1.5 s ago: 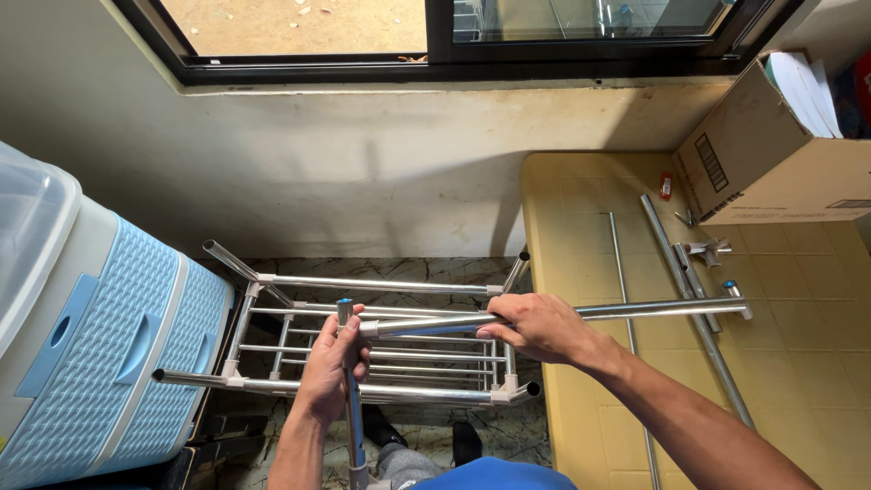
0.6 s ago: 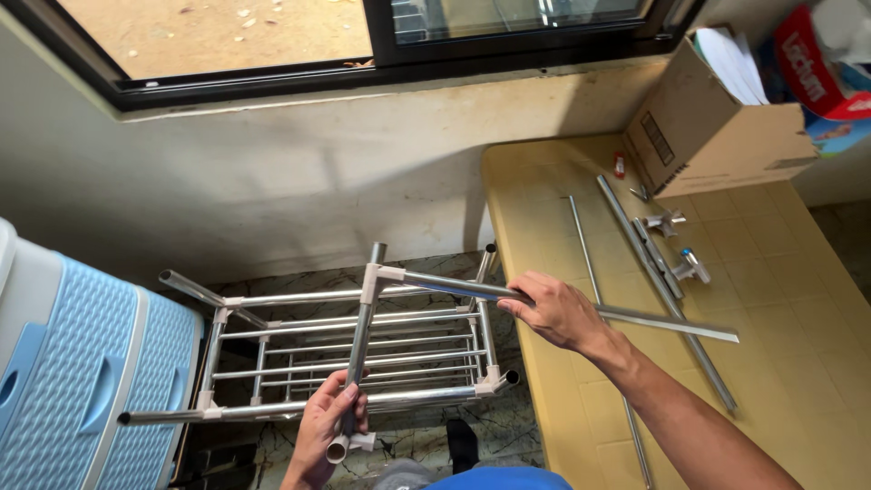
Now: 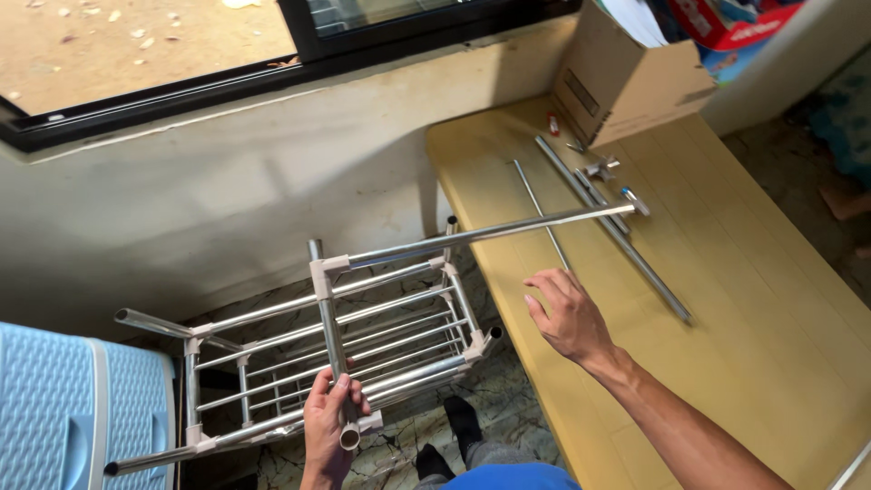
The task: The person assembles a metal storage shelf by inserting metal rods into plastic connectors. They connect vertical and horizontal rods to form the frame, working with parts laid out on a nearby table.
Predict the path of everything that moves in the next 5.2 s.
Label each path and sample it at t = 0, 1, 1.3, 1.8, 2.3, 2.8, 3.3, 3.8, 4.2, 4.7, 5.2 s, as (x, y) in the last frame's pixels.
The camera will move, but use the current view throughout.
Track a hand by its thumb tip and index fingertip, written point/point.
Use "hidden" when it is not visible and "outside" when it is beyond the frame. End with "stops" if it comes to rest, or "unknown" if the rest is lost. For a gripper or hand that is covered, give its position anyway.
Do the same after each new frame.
metal tube frame piece with plastic connectors and long rod: (325, 302) (354, 273) (371, 247) (387, 231) (386, 226) (348, 254) (321, 272) (298, 281) (284, 287) (255, 296) (245, 302)
long dented metal tube: (610, 229) (610, 229) (610, 229) (610, 229) (596, 239) (581, 265) (577, 299) (556, 311) (540, 298) (513, 277) (484, 271)
left hand: (346, 378)/(352, 366) (380, 338)/(383, 326) (400, 310)/(402, 300) (415, 290)/(415, 283) (412, 285)/(412, 277) (376, 316)/(379, 305) (345, 334)/(353, 320) (326, 342)/(335, 327) (315, 347)/(323, 331) (292, 353)/(300, 337) (287, 355)/(294, 339)
right hand: (529, 300)/(529, 283) (594, 312)/(598, 303) (605, 284)/(610, 272) (624, 266)/(635, 242) (616, 294)/(629, 275) (594, 308)/(604, 309) (593, 352)/(600, 348) (575, 353)/(577, 342) (552, 324)/(559, 320) (520, 298)/(526, 289) (490, 286)/(493, 280)

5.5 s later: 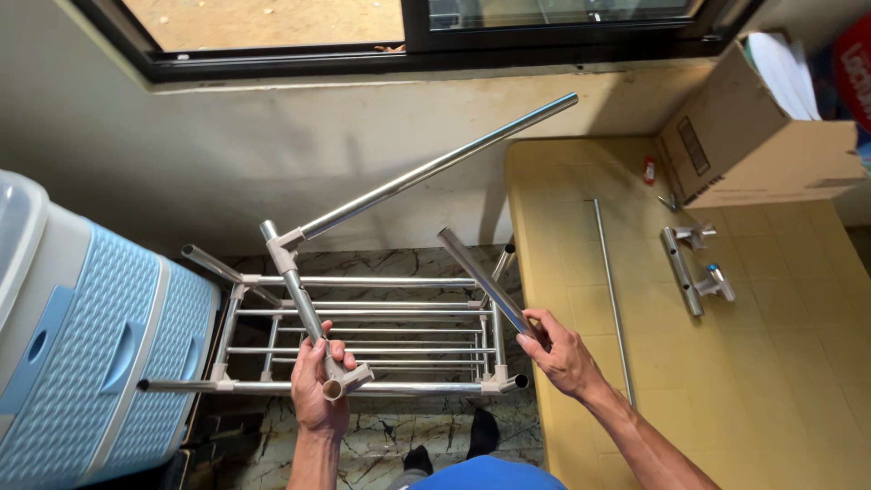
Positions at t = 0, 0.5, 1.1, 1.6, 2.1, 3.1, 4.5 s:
metal tube frame piece with plastic connectors and long rod: (294, 282) (299, 275) (296, 261) (278, 272) (291, 271) (306, 271) (298, 274)
long dented metal tube: (520, 321) (520, 328) (512, 331) (536, 340) (532, 339) (536, 333) (535, 327)
left hand: (317, 343)/(329, 324) (322, 334)/(335, 313) (308, 320)/(327, 300) (292, 330)/(313, 308) (303, 335)/(320, 311) (312, 338)/(330, 316) (306, 343)/(325, 319)
right hand: (521, 338)/(526, 317) (516, 338)/(516, 323) (500, 331)/(504, 329) (476, 347)/(479, 329) (472, 365)/(472, 344) (475, 364)/(472, 344) (469, 370)/(468, 345)

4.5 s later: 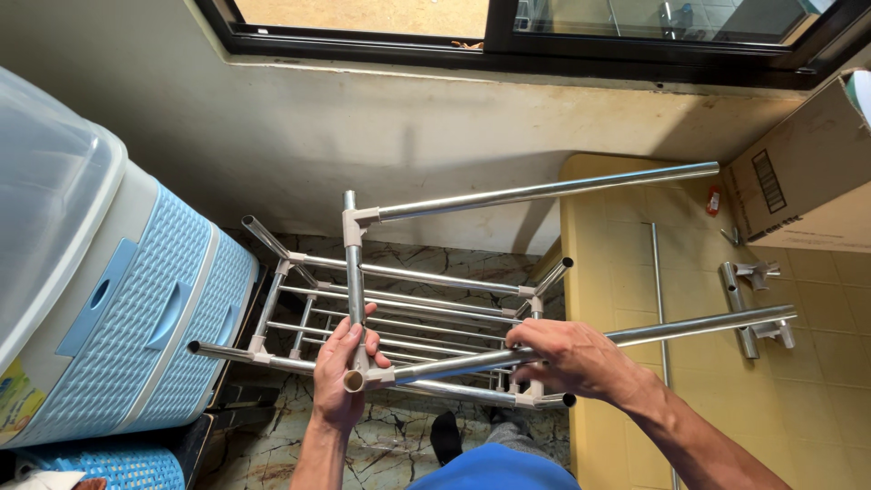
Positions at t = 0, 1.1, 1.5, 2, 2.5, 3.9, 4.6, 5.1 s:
right hand: (517, 377)/(518, 351) (505, 369)/(510, 354) (506, 371)/(507, 355) (508, 378)/(512, 357) (506, 376)/(505, 354) (501, 374)/(499, 352) (498, 382)/(488, 351) (498, 389)/(497, 357)

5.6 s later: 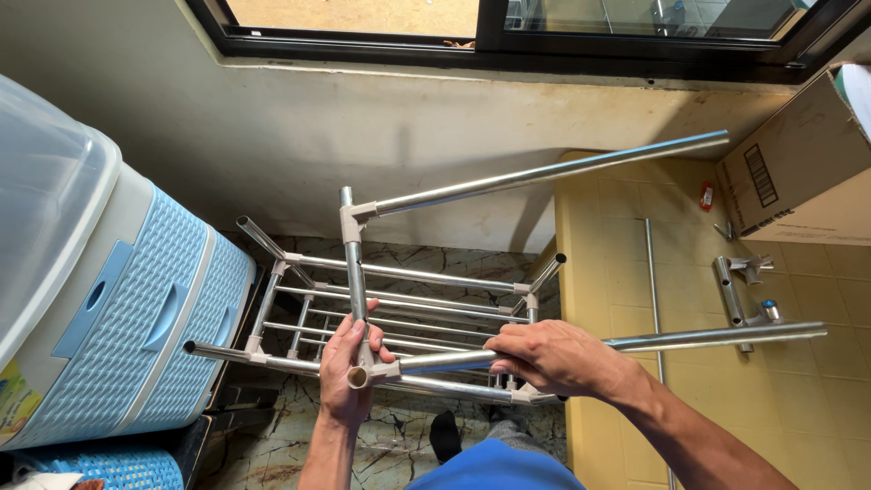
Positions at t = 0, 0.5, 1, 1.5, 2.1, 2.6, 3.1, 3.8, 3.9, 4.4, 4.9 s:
long dented metal tube: (610, 346) (609, 350) (607, 339) (596, 341) (595, 331) (604, 351) (608, 351) (601, 352) stops
left hand: (357, 324)/(376, 302) (358, 324)/(376, 302) (360, 322)/(378, 301) (358, 323)/(376, 301) (361, 324)/(379, 301) (365, 323)/(385, 302) (364, 322)/(388, 303) (366, 327)/(389, 308) stops
right hand: (494, 371)/(493, 355) (490, 373)/(489, 361) (488, 379)/(490, 359) (477, 375)/(477, 361) (478, 379)/(478, 352) (478, 393)/(483, 362) (476, 388)/(479, 362) (476, 390)/(486, 369) (477, 392)/(486, 370) (480, 394)/(482, 371) (477, 393)/(478, 371)

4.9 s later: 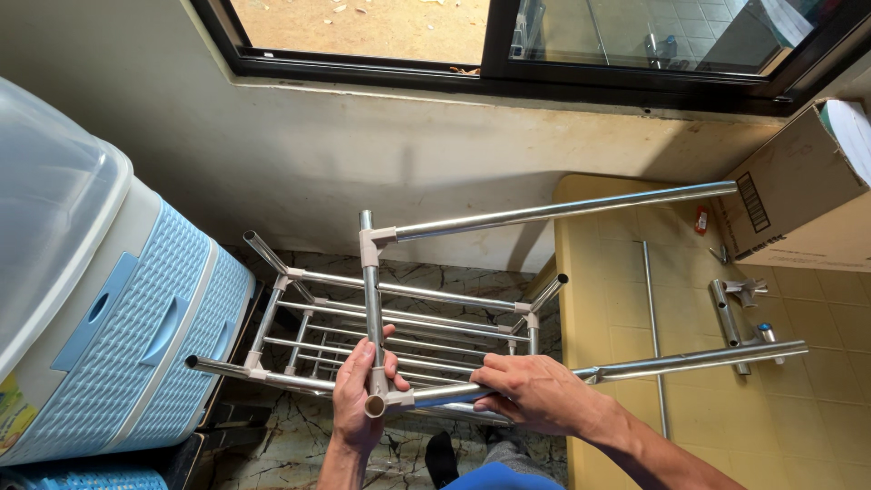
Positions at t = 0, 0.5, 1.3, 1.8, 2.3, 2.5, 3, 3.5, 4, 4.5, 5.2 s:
metal tube frame piece with plastic connectors and long rod: (370, 279) (367, 279) (362, 274) (363, 272) (362, 269) (352, 265) (355, 260) (347, 257) (345, 256) (350, 255) (364, 259)
long dented metal tube: (603, 373) (596, 371) (596, 365) (590, 359) (604, 362) (587, 341) (591, 338) (582, 322) (579, 318) (584, 327) (610, 357)
left hand: (367, 347)/(391, 328) (364, 347)/(387, 328) (356, 341)/(381, 322) (358, 338)/(382, 322) (356, 335)/(380, 318) (350, 331)/(373, 314) (350, 326)/(375, 309) (346, 320)/(371, 302) (343, 320)/(369, 302) (346, 320)/(371, 302) (358, 327)/(382, 308)
right hand: (479, 409)/(480, 387) (473, 408)/(474, 386) (464, 401)/(469, 378) (462, 397)/(474, 379) (459, 391)/(481, 386) (454, 386)/(469, 369) (457, 384)/(468, 364) (455, 371)/(461, 352) (448, 373)/(461, 355) (453, 375)/(457, 354) (451, 381)/(466, 384)

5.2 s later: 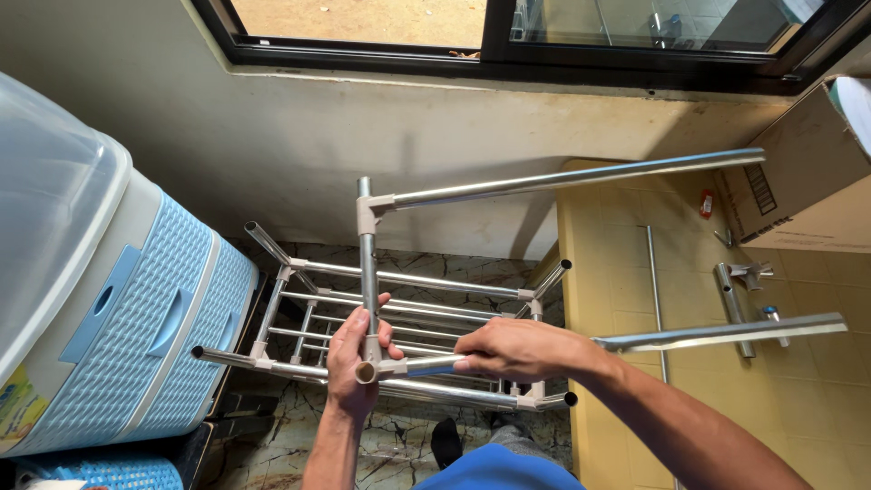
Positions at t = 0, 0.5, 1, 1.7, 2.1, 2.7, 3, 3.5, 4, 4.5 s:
left hand: (362, 316)/(387, 296) (361, 313)/(386, 296) (362, 312)/(387, 295) (367, 318)/(392, 300) (381, 347)/(394, 298) (376, 337)/(387, 295) stops
right hand: (456, 368)/(471, 371) (455, 370)/(476, 366) (455, 369)/(468, 366) (446, 384)/(462, 370) (448, 382)/(476, 374) (449, 384)/(458, 367) stops

